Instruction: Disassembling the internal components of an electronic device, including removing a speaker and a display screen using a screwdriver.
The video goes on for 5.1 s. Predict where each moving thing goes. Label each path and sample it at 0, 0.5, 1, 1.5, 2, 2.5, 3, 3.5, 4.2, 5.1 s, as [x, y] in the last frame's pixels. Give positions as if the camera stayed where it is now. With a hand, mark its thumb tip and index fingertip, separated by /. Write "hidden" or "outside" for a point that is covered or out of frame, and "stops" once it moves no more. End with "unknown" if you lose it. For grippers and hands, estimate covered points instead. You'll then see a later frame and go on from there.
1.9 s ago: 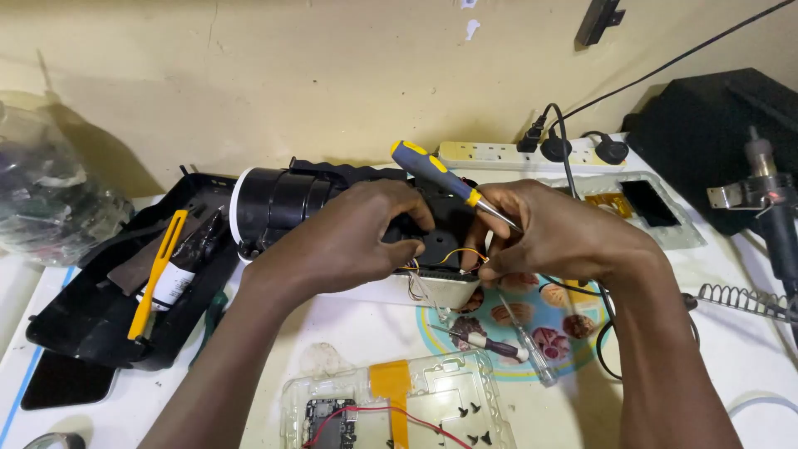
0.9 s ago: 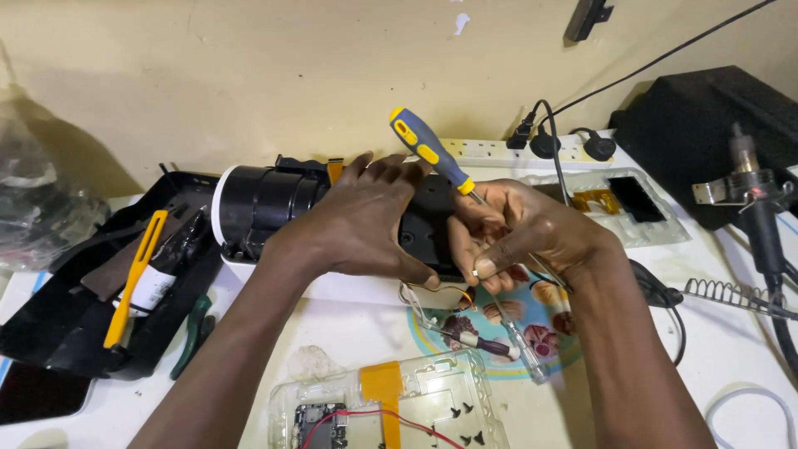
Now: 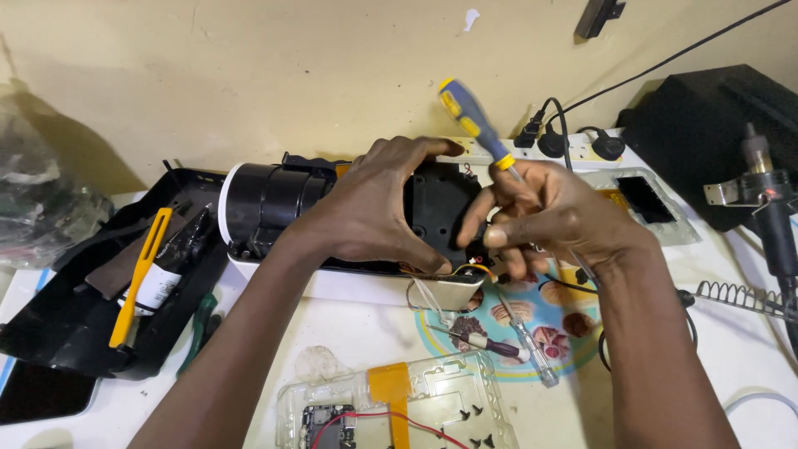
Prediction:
blue and yellow screwdriver: [496, 152] [605, 89] [698, 65] [700, 228] [702, 242] [695, 251] [684, 252] [690, 243] [487, 185] [696, 152]
black speaker and fan assembly: [441, 212] [448, 163] [375, 152] outside [39, 192] [52, 236] [124, 252] [120, 247] [321, 184] [482, 137]
left hand: [444, 269]/[458, 154] [457, 217]/[438, 89] [375, 228]/[296, 6] outside outside outside/[5, 141] [64, 302]/[115, 176] [108, 232]/[92, 189] [276, 175]/[258, 111] [174, 280]/[160, 201]
right hand: [487, 245]/[531, 201] [536, 132]/[598, 148] [592, 100]/[674, 142] [682, 76]/[692, 110] [696, 71]/[692, 109] [675, 85]/[695, 133] [651, 90]/[721, 146] [639, 89]/[739, 152] [291, 296]/[317, 211] [494, 155]/[617, 209]

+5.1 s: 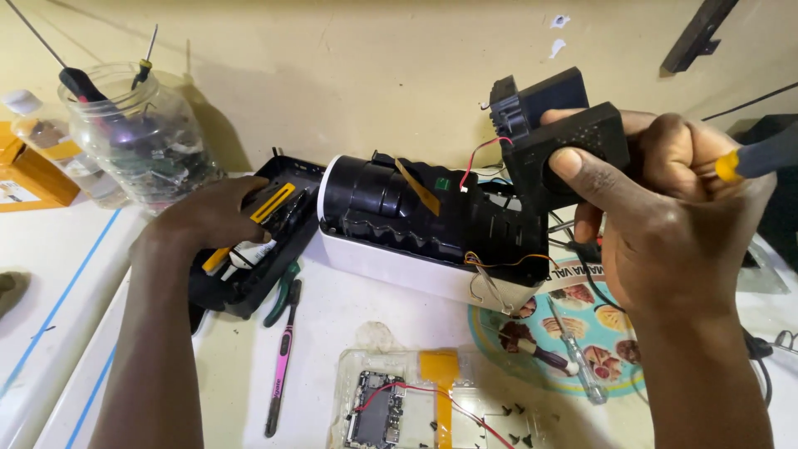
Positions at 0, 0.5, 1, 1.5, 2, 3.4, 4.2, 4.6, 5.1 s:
blue and yellow screwdriver: [746, 162] [739, 156] [751, 153] [729, 159] [714, 160] [469, 295] outside [752, 111] hidden
black speaker and fan assembly: [555, 140] [556, 149] [562, 151] [552, 155] [540, 161] [415, 171] [260, 234] [252, 216] [252, 216]
bunch of tools with yellow pry tool and glue tube: [253, 228] [279, 198] [129, 116] [99, 229] [81, 268] stops
small dark remote control: hidden hidden hidden hidden hidden [403, 111] [256, 190] [345, 278] [384, 320]
left hand: [269, 242]/[266, 178] [267, 226]/[269, 199] [151, 129]/[110, 131] [92, 246]/[116, 220] [242, 194]/[260, 177] [369, 151]/[365, 155] [222, 189]/[227, 200] [321, 270]/[305, 280] [343, 275]/[352, 273]
right hand: [564, 155]/[670, 208] [563, 150]/[668, 207] [573, 147]/[672, 206] [574, 147]/[670, 203] [562, 151]/[664, 202] [395, 259]/[467, 276] [681, 100]/[744, 176] [646, 131]/[688, 153] [538, 236]/[544, 233]

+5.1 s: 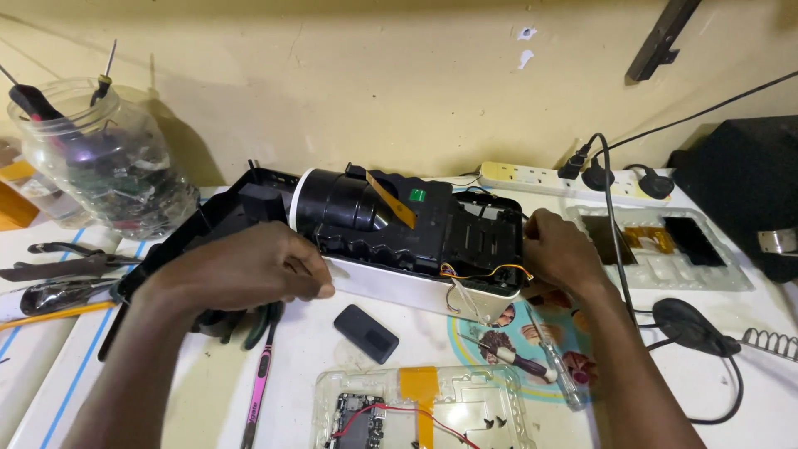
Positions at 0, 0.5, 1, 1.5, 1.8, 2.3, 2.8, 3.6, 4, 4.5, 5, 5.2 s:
white projector body with black lens: [408, 244] [405, 246] [408, 245] [408, 248] [420, 252] stops
left hand: [320, 290]/[331, 287] [335, 193]/[306, 157] [337, 195]/[330, 177] [337, 197]/[313, 172] [348, 218]/[326, 164] [360, 265]/[329, 162] [357, 267]/[335, 167] [363, 253]/[358, 237] [377, 255]/[378, 242] [384, 250]/[376, 240] [377, 256]/[378, 242] [376, 226]/[376, 218]
right hand: [518, 243]/[524, 239] [529, 218]/[521, 213] [500, 211]/[495, 203] [449, 230]/[456, 186] [422, 276]/[443, 167] [384, 270]/[398, 170] [387, 266]/[409, 168] [390, 264]/[413, 174] [391, 263]/[410, 176] stops

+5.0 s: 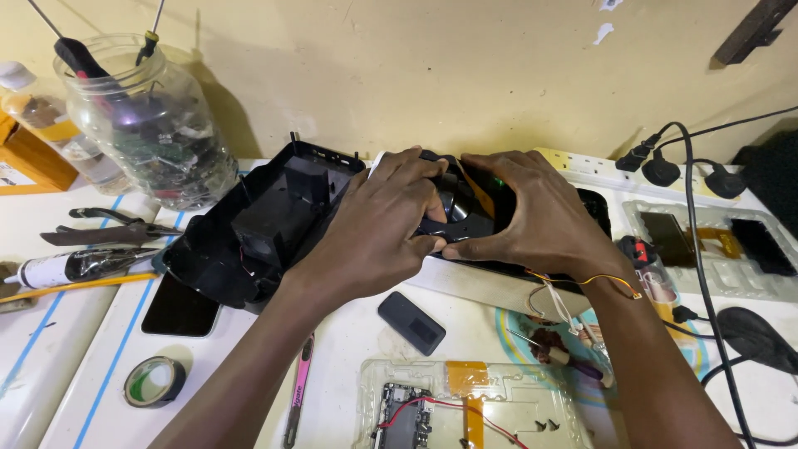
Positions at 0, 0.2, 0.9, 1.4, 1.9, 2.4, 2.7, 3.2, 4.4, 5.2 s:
black ribbed U-shaped cover: [474, 224] [475, 226] [503, 213] [510, 207] [519, 194] [440, 246] [510, 230] [510, 230] [598, 88] outside
white projector body with black lens: [476, 248] [475, 246] [490, 242] [489, 244] [485, 246] [481, 249] [482, 250] [481, 249] [488, 252] [492, 255]
left hand: [431, 242]/[433, 227] [439, 210]/[437, 202] [389, 168]/[381, 147] [384, 169]/[380, 151] [390, 172]/[378, 146] [394, 173]/[388, 152] stops
right hand: [451, 254]/[463, 158] [448, 254]/[464, 158] [398, 246]/[407, 213] [404, 240]/[414, 215] [405, 225]/[423, 207] [424, 226]/[422, 200] [571, 208]/[579, 156] [479, 289]/[497, 161] [638, 165]/[695, 14] outside

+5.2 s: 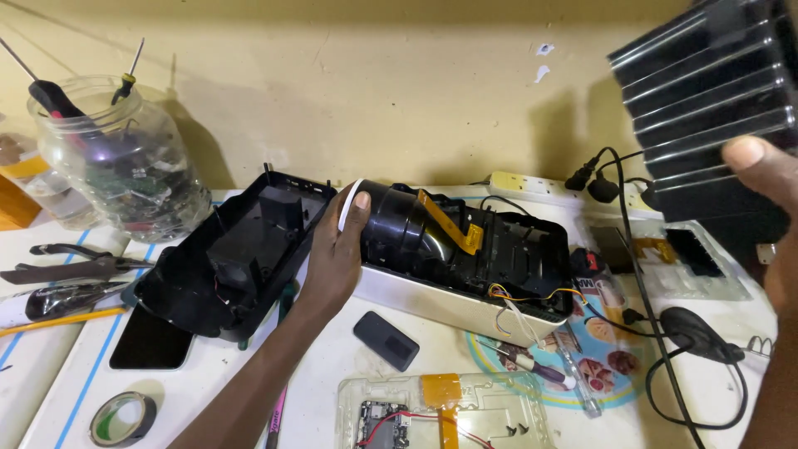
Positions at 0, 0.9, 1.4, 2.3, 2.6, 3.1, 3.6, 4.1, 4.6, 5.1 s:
black ribbed U-shaped cover: [711, 118] [465, 197] [372, 179] [255, 205] [262, 203] [262, 210] stops
display screen with orange ribbon cable: [470, 238] [470, 238] [470, 238] [470, 238] [470, 238] [470, 238] [493, 234] [492, 233] [500, 233] [503, 228]
left hand: [362, 196]/[362, 178] [407, 292]/[386, 106] [367, 285]/[325, 110] [281, 203]/[170, 91] [294, 217]/[216, 148] [394, 199]/[375, 176] [467, 218]/[459, 226] [490, 219]/[483, 236] [495, 216]/[495, 228] [514, 261]/[477, 240]
right hand: [718, 145]/[714, 118] [450, 287]/[471, 125] [444, 275]/[495, 100] [509, 221]/[519, 145] [520, 220]/[517, 175] [520, 222]/[511, 200] [509, 229]/[491, 207] [496, 233]/[483, 210] [490, 233]/[486, 221] [506, 219]/[490, 216]

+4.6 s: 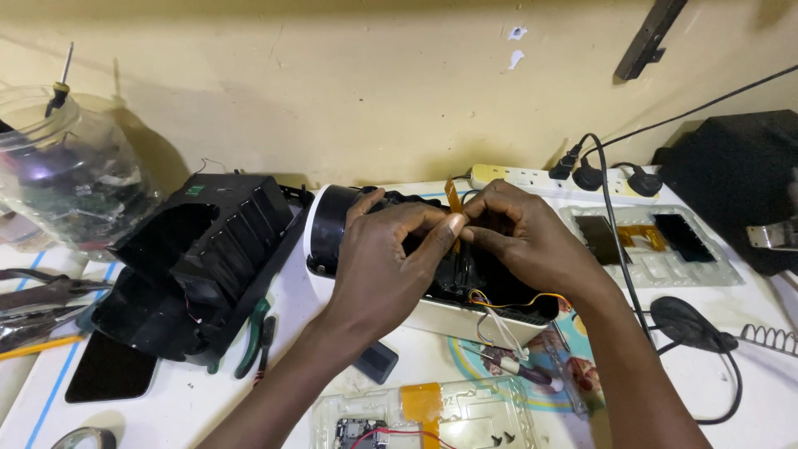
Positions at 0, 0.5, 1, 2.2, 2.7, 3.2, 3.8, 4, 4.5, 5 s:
display screen with orange ribbon cable: [459, 242] [462, 237] [473, 222] [467, 181] [469, 184] [469, 183] [474, 184] [474, 198] [461, 210] [446, 213]
left hand: [459, 220]/[462, 232] [484, 267]/[447, 244] [468, 237]/[456, 258] [417, 185]/[413, 191] [415, 184]/[406, 193] [416, 182]/[404, 197] [416, 172]/[420, 186] [420, 178]/[424, 191] [417, 179]/[423, 192] [408, 187]/[410, 196]
right hand: [463, 234]/[459, 222] [478, 219]/[461, 217] [482, 194]/[469, 196] [535, 177]/[528, 178] [544, 185]/[535, 179] [551, 178]/[530, 179] [536, 195]/[541, 188] [542, 180]/[542, 174] [527, 183]/[533, 186] [492, 196]/[502, 202]

